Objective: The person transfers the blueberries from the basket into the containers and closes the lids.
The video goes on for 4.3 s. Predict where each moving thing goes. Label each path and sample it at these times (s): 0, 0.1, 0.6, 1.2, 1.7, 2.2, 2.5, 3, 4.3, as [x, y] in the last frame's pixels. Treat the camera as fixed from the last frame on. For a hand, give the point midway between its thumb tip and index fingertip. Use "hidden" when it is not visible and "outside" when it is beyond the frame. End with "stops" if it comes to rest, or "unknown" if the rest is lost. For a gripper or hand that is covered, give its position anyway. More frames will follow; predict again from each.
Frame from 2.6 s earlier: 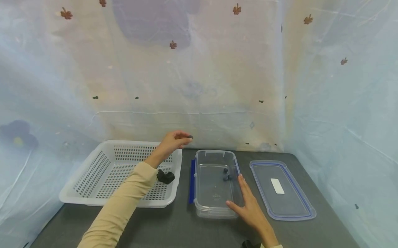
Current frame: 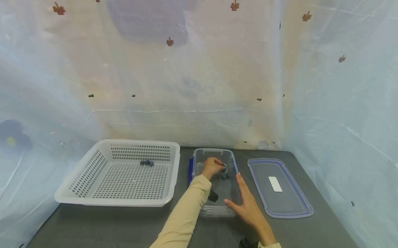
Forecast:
left hand: [221, 168] [220, 170] [220, 174] [220, 173] [223, 166] [226, 156] [226, 150] [221, 145] [168, 140]

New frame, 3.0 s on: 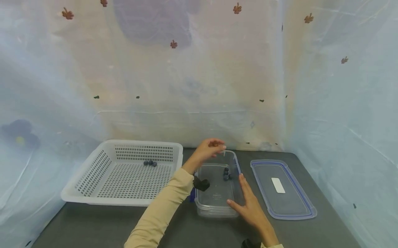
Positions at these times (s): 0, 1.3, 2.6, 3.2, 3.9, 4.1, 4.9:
blueberry: [146, 163] [146, 163] [146, 163] [146, 163] [147, 163] [147, 162] [149, 147]
left hand: [223, 146] [171, 141] [142, 153] [142, 163] [143, 166] [143, 165] [145, 147]

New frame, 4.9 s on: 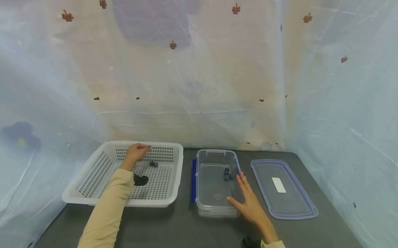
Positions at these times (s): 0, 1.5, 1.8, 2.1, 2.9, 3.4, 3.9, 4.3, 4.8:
blueberry: [150, 147] [185, 142] [197, 142] [206, 142] [224, 146] [227, 153] [225, 159] [225, 165] [225, 170]
left hand: [146, 148] [182, 142] [194, 143] [204, 142] [222, 146] [225, 153] [223, 159] [222, 166] [221, 172]

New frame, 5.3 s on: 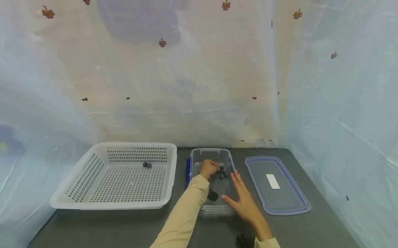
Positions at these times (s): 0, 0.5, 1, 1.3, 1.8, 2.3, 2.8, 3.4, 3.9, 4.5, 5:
left hand: [216, 169] [218, 157] [219, 147] [215, 143] [192, 135] [169, 135] [155, 137] [141, 145] [138, 156] [137, 164] [140, 167]

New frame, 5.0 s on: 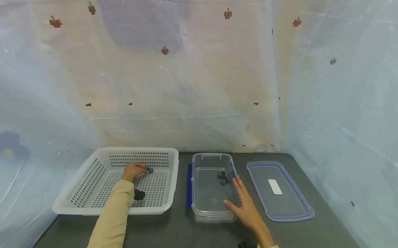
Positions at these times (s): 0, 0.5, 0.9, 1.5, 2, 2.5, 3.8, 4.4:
blueberry: [147, 169] [148, 170] [148, 170] [148, 164] [156, 149] [177, 139] [223, 157] [223, 167]
left hand: [142, 171] [142, 172] [142, 171] [144, 167] [152, 149] [173, 139] [221, 159] [221, 168]

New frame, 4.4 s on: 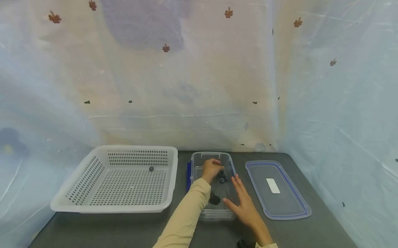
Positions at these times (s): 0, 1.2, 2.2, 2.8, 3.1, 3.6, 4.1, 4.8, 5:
blueberry: [151, 169] [151, 169] [151, 169] [151, 169] [151, 169] [151, 169] [152, 168] [154, 166] [155, 161]
left hand: [220, 166] [224, 164] [185, 135] [156, 146] [151, 153] [149, 163] [149, 169] [151, 166] [152, 161]

